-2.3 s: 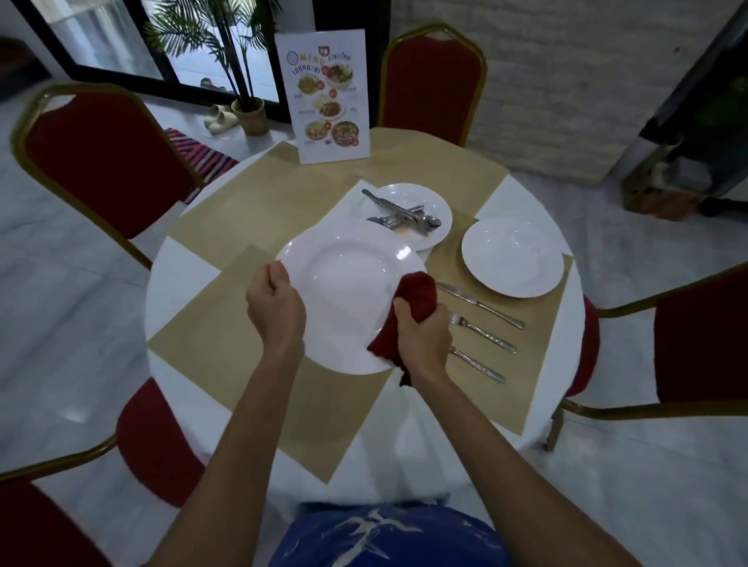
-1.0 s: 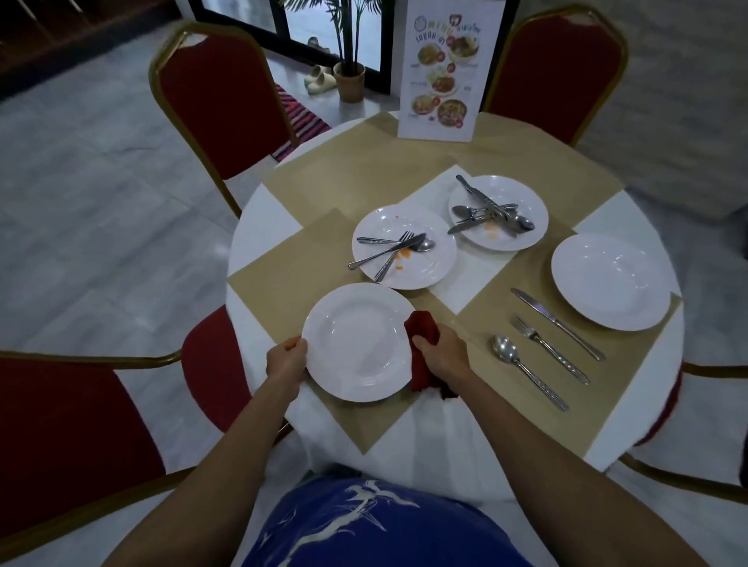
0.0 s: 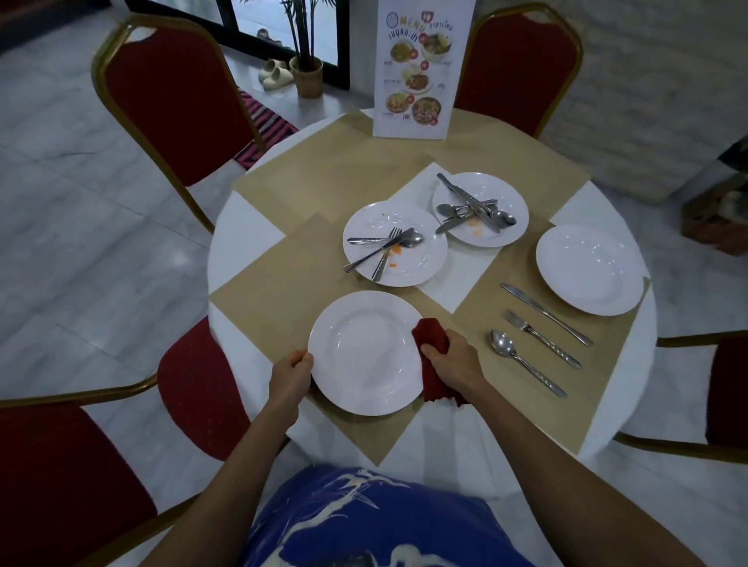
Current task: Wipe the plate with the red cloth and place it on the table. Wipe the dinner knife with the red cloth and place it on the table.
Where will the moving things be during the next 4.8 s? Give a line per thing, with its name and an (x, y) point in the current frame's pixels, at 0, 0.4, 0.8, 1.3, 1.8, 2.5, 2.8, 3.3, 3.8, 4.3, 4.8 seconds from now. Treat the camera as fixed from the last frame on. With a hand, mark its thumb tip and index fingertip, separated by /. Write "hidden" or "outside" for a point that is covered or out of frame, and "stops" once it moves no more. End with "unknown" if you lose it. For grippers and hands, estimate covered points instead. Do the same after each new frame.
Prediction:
red cloth: (434, 357) (437, 359) (434, 330) (421, 312) (432, 297) (470, 262) (405, 275) (388, 326) (369, 303) (336, 312) (373, 313)
silver dinner knife: (381, 249) (381, 249) (381, 249) (387, 239) (406, 250) (423, 283) (416, 254) (363, 261) (371, 293) (311, 256) (298, 300)
left hand: (307, 357)/(319, 355) (311, 362)/(323, 368) (311, 298)/(321, 311) (362, 254)/(358, 255) (383, 263)/(383, 274) (391, 295)/(394, 312) (400, 291)/(408, 305) (340, 215)/(342, 228) (359, 242)/(358, 261) (331, 266)/(332, 278) (302, 316)/(305, 318)
right hand: (426, 345)/(433, 341) (427, 346)/(441, 340) (435, 301)/(435, 307) (417, 283)/(418, 297) (464, 279)/(427, 273) (482, 244)/(471, 248) (419, 251)/(402, 256) (383, 300)/(378, 315) (372, 278)/(361, 288) (337, 287)/(330, 291) (376, 292)/(369, 301)

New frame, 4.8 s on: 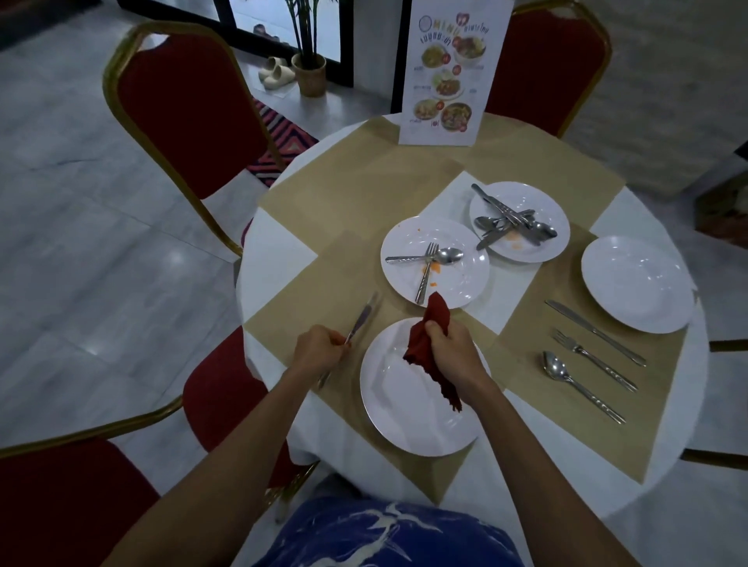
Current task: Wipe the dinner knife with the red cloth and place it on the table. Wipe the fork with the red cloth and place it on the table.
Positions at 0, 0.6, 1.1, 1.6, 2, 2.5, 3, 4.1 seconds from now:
red cloth: (430, 346) (430, 352) (427, 356) (433, 355) (455, 354) (488, 358) (456, 309) (442, 306)
silver dinner knife: (352, 336) (370, 335) (373, 336) (376, 335) (396, 327) (396, 327) (396, 327) hidden
silver fork: (425, 274) (425, 274) (425, 274) (425, 274) (425, 274) (427, 285) (444, 329) (432, 333)
left hand: (347, 345)/(349, 347) (356, 342)/(364, 342) (363, 340)/(367, 343) (368, 337)/(364, 341) (417, 279)/(407, 289) (429, 294)/(427, 301) (451, 329)/(450, 346) (439, 327)/(445, 349)
right hand: (433, 324)/(424, 333) (434, 327)/(427, 332) (435, 331)/(426, 338) (441, 331)/(431, 340) (451, 329)/(456, 335) (507, 325)/(474, 328) (458, 300)/(447, 298) (458, 285)/(441, 287)

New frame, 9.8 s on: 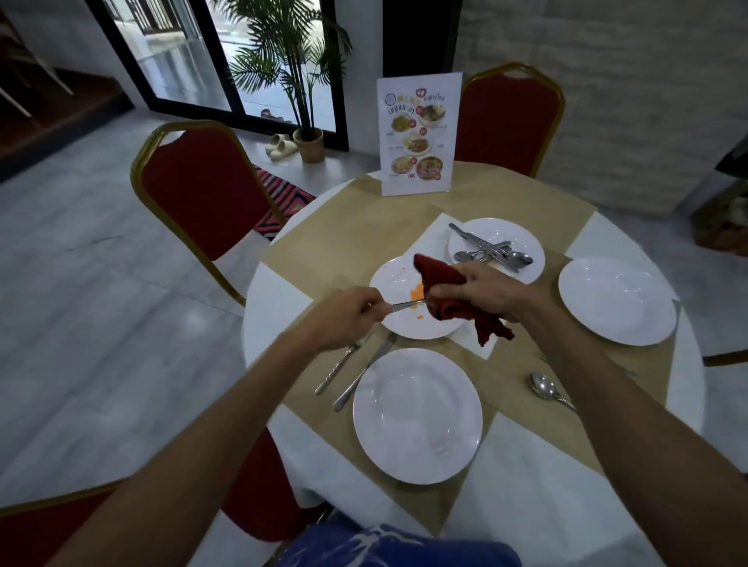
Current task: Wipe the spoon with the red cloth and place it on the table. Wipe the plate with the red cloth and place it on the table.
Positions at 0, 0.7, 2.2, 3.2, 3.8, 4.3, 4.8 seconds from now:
red cloth: (455, 297) (395, 330) (355, 361) (390, 348) (413, 342) (462, 330) (401, 295)
silver spoon: (409, 304) (398, 349) (291, 301) (315, 335) (312, 345) stops
white dinner plate: (421, 297) (421, 297) (421, 297) (421, 297) (420, 296) (398, 289) (423, 324)
left hand: (384, 304)/(377, 319) (388, 289)/(387, 299) (296, 301)/(294, 300) (317, 337)/(318, 334) (376, 293)/(372, 304) (353, 286)/(353, 283) (345, 280)/(362, 289)
right hand: (432, 293)/(435, 299) (383, 303)/(376, 319) (347, 338)/(351, 340) (388, 325)/(391, 332) (417, 315)/(422, 325) (471, 298)/(468, 312) (391, 302)/(386, 305)

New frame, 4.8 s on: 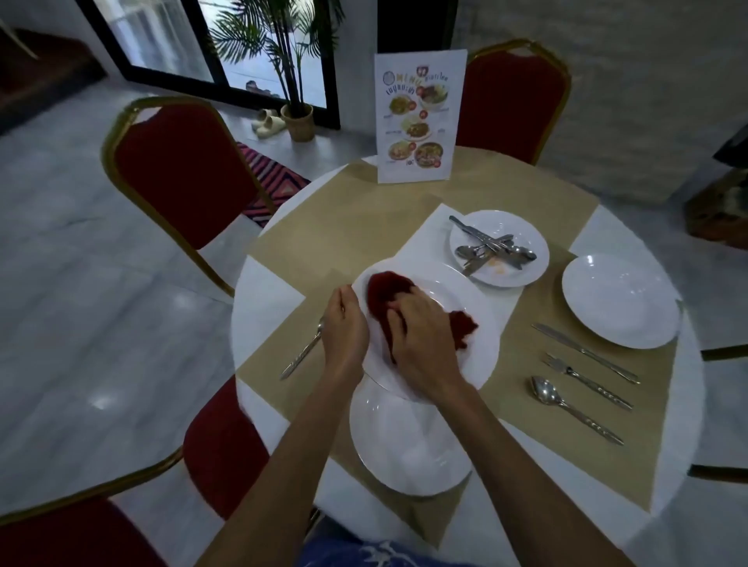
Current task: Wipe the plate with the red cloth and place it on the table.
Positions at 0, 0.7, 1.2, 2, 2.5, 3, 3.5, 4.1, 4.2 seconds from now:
red cloth: (403, 303) (438, 318) (388, 329) (423, 315) (423, 358) (477, 333) (456, 351) (492, 345) (487, 344)
white dinner plate: (424, 330) (433, 361) (420, 349) (424, 371) (400, 321) (417, 355) (426, 316) (427, 368) (427, 377)
left hand: (342, 286)/(361, 295) (356, 308)/(367, 333) (348, 294)/(364, 310) (355, 306)/(360, 332) (341, 252)/(340, 280) (376, 273)/(391, 290) (385, 237)/(403, 259) (399, 277)/(412, 303) (418, 287)/(425, 311)
right hand: (393, 312)/(386, 313) (430, 350)/(423, 310) (385, 358)/(372, 333) (422, 322)/(431, 297) (436, 331)/(447, 346) (450, 313)/(467, 300) (467, 316)/(474, 332) (466, 326)/(480, 311) (455, 329)/(480, 315)

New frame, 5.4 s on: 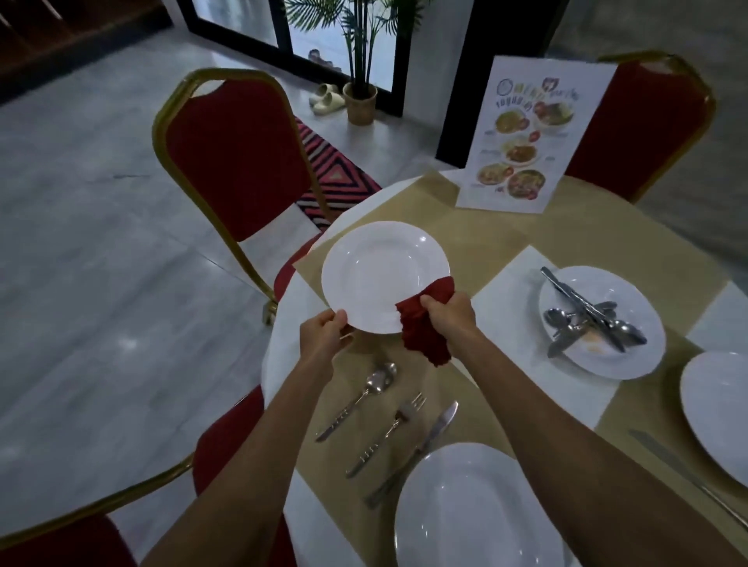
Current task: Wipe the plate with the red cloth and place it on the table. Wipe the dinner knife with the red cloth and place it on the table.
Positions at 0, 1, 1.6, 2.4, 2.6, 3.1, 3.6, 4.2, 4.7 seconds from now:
red cloth: (424, 320) (422, 312) (491, 345) (646, 431) (654, 445) (633, 437) (597, 413) (590, 491) (607, 530)
white dinner plate: (386, 276) (372, 272) stops
silver dinner knife: (579, 330) (579, 330) (579, 330) (578, 327) (578, 332) (570, 336) (594, 395) (571, 413) (558, 388)
left hand: (343, 315)/(348, 312) (337, 304)/(341, 302) (443, 313)/(445, 307) (568, 344)/(549, 361) (560, 356)/(556, 366) (557, 357)/(556, 366) (584, 424)/(593, 430) (589, 376)/(593, 399) (568, 348)/(574, 364)
right hand: (423, 295)/(433, 299) (429, 291)/(443, 294) (485, 322)/(503, 323) (680, 398)/(650, 395) (675, 405)/(643, 411) (653, 409)/(627, 410) (635, 401)/(591, 391) (602, 457)/(578, 464) (608, 492)/(591, 504)

